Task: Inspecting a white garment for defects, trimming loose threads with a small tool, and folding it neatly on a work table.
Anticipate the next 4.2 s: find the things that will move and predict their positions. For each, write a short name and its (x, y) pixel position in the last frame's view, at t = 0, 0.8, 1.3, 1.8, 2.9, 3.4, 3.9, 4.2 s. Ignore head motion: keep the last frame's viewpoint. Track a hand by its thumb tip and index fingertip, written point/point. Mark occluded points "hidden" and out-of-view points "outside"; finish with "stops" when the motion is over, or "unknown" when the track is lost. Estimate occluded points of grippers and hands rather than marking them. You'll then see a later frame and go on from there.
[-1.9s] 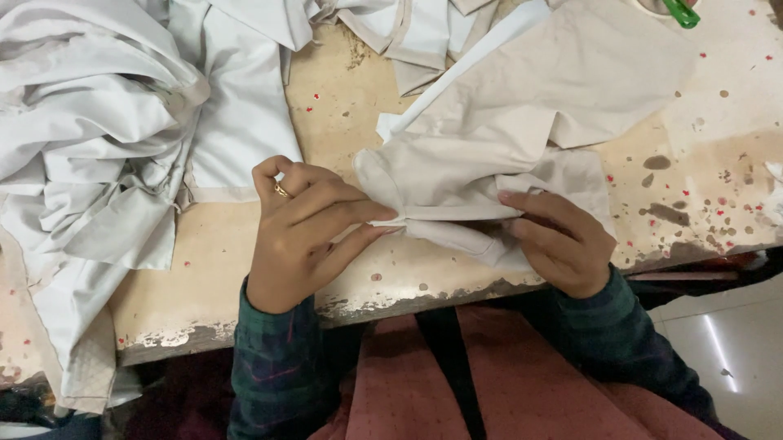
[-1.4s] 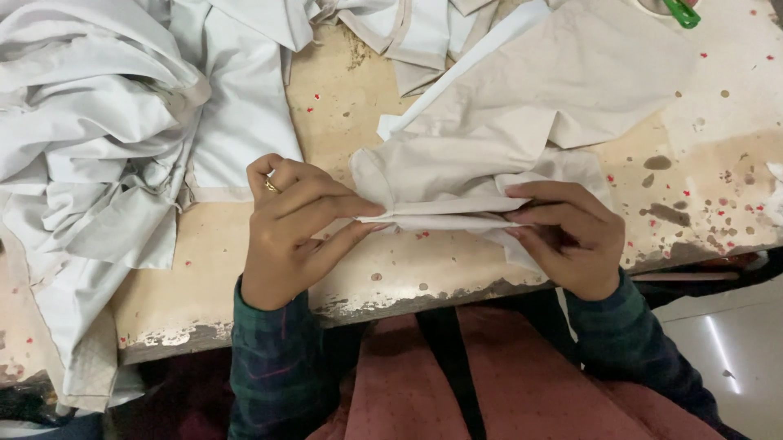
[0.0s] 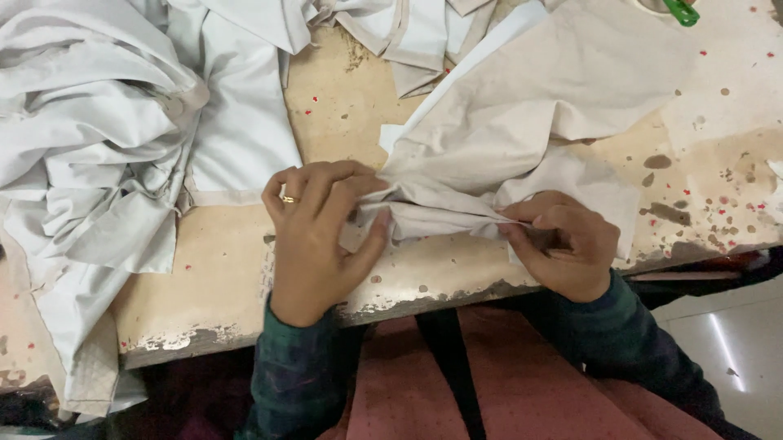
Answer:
cream garment with lace trim: (514, 141) (514, 133) (509, 146) (502, 155) (497, 157) (445, 193) (470, 218) (418, 216)
left hand: (395, 217)/(391, 195) (474, 209)/(464, 225) (408, 221)/(411, 219) (375, 234)/(379, 234) (357, 227)/(362, 227) (294, 252)/(290, 250) (189, 241)/(193, 242) (185, 224)/(184, 220)
right hand: (507, 225)/(539, 219) (511, 224)/(521, 214) (566, 243)/(559, 238) (604, 249)/(610, 239) (624, 229)/(633, 215) (637, 153)/(621, 121) (735, 70)/(741, 47) (592, 225)/(571, 200)

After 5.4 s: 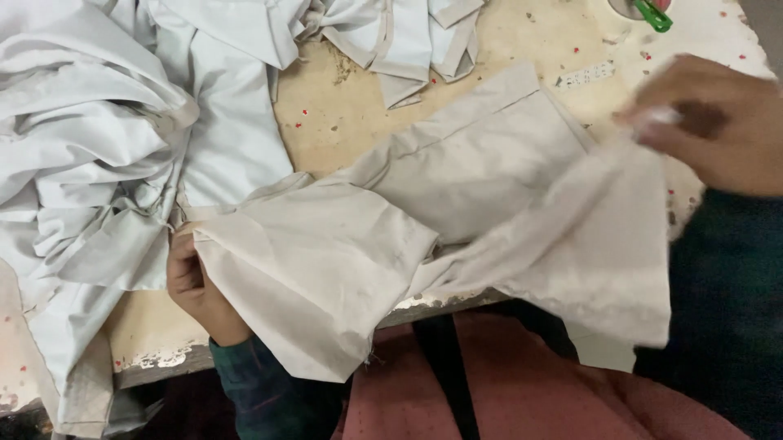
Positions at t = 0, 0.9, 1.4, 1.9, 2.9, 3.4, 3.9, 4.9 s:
cream garment with lace trim: (428, 226) (408, 210) (422, 219) (467, 283) (459, 247) (459, 250) (459, 253) (383, 61)
left hand: (210, 241)/(205, 241) (215, 244)/(217, 236) (124, 281)/(135, 292) (177, 265)/(167, 258) (352, 241)/(381, 228) (362, 239)/(380, 234) (364, 234)/(359, 234) (208, 163)/(196, 147)
right hand: (641, 137)/(630, 127) (531, 107)/(546, 98) (718, 117)/(703, 116) (751, 141)/(745, 126) (608, 134)/(601, 129) (620, 128)/(610, 125) (628, 123)/(623, 124) (746, 115)/(729, 94)

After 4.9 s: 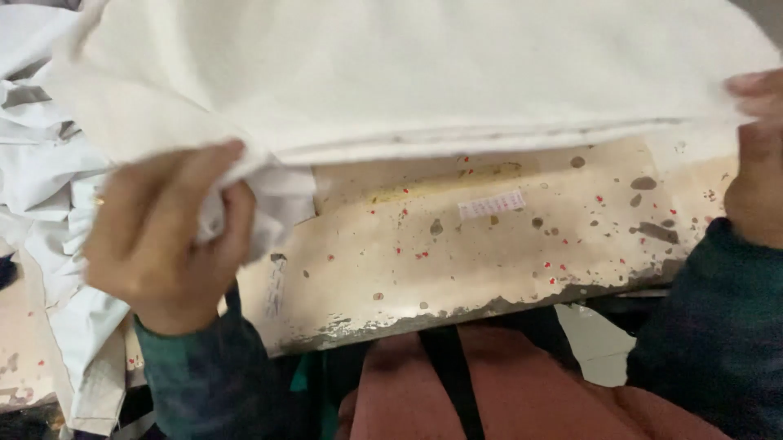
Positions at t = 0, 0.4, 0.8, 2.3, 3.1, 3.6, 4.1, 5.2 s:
cream garment with lace trim: (404, 79) (439, 178) (442, 184) (497, 250) (484, 228) (503, 251) (710, 124) (704, 124)
left hand: (245, 165)/(237, 150) (394, 274)/(400, 257) (330, 247)/(343, 249) (430, 167)/(461, 220) (431, 184)/(411, 174) (463, 235)/(465, 190) (388, 170)/(370, 143) (321, 97)/(295, 65)
right hand: (737, 137)/(722, 118) (632, 189)/(613, 176) (398, 307)/(371, 315) (553, 260)/(521, 250) (492, 229)/(492, 180) (490, 247)/(496, 201) (693, 129)/(754, 111) (425, 171)/(410, 136)

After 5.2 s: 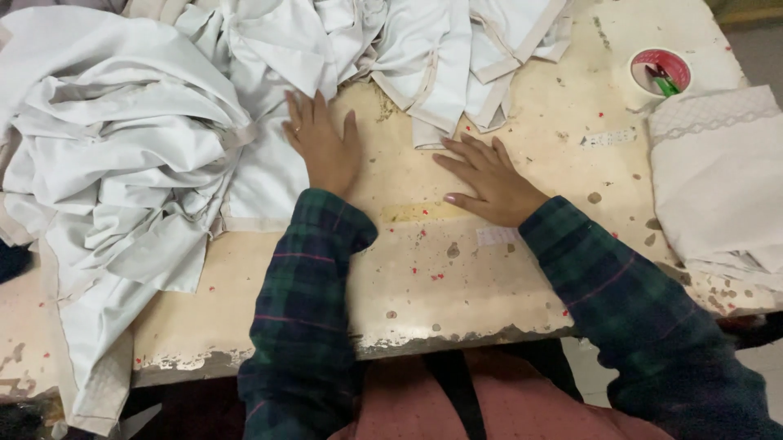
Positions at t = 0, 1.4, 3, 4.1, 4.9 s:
cream garment with white lining: hidden (471, 223) (443, 286) (453, 178) (460, 212)
crumpled bunch of white garments: (122, 174) (146, 181) (155, 96) hidden hidden
left hand: (351, 120)/(330, 88) (272, 257)/(169, 177) (81, 51)/outside (146, 135)/(160, 135) (377, 314)/(375, 285)
right hand: (447, 198)/(434, 163) (559, 119)/(541, 113) (568, 267)/(560, 263) (662, 147)/(723, 83) (565, 267)/(549, 250)

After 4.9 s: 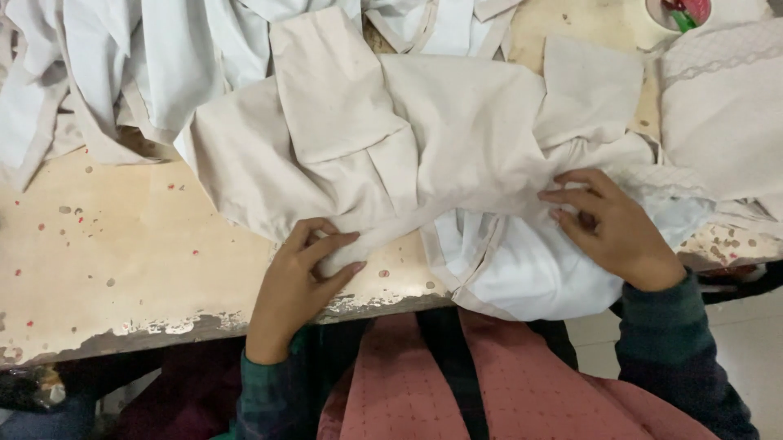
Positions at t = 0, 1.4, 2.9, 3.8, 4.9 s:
cream garment with white lining: (447, 159) (443, 164) (419, 169) (422, 161) (439, 172)
left hand: (361, 267)/(357, 237) (458, 286)/(435, 218) (301, 211)/(311, 224) (341, 215)/(333, 222) (408, 235)/(425, 253)
right hand: (556, 216)/(540, 199) (603, 252)/(590, 225) (617, 158)/(612, 152) (564, 104)/(562, 112) (463, 189)/(508, 222)

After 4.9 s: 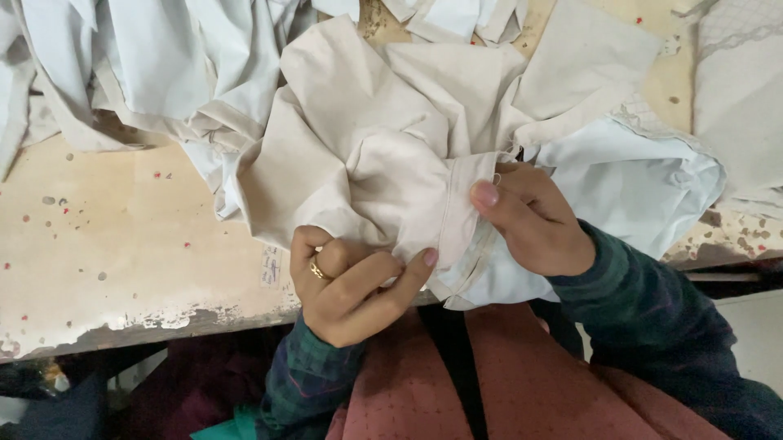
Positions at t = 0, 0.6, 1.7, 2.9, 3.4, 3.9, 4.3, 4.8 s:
cream garment with white lining: (447, 165) (442, 165) (465, 186) (456, 192) (448, 188) (443, 186) (450, 192) (449, 179)
green thread snips: hidden hidden hidden hidden hidden hidden (534, 71) (596, 76)
left hand: (411, 237)/(431, 258) (428, 245)/(429, 268) (455, 300)/(471, 248) (481, 108)/(492, 106) (454, 112)/(472, 104) (448, 106)/(468, 98) (458, 110)/(473, 105) (442, 90)/(454, 96)
right hand: (474, 185)/(524, 221) (464, 181)/(452, 141) (442, 318)/(457, 321) (613, 56)/(614, 11) unknown

